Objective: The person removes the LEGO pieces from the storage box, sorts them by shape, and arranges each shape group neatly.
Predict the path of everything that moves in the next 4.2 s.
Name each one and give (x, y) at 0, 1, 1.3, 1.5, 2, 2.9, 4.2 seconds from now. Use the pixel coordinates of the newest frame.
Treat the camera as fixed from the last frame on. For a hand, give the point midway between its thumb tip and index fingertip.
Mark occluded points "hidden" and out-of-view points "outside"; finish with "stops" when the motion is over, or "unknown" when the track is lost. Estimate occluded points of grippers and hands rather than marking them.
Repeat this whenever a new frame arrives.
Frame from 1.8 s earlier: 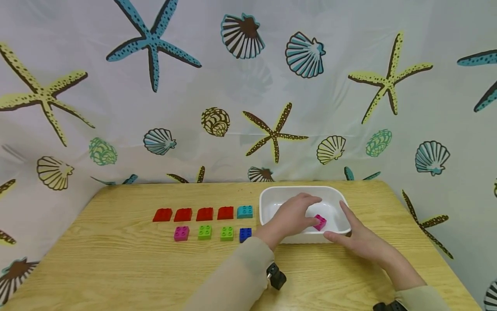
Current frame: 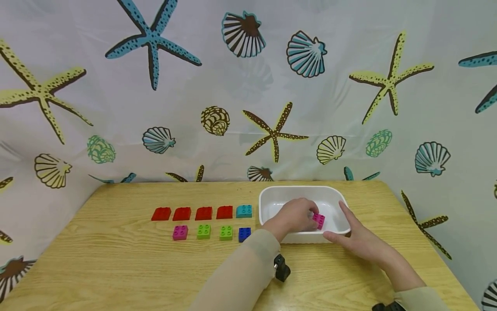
pink square LEGO brick: (319, 221) (303, 204) (287, 204) (274, 204) (227, 211) (160, 224) (157, 232)
left hand: (297, 213) (284, 199) (270, 201) (257, 200) (215, 207) (156, 218) (150, 223)

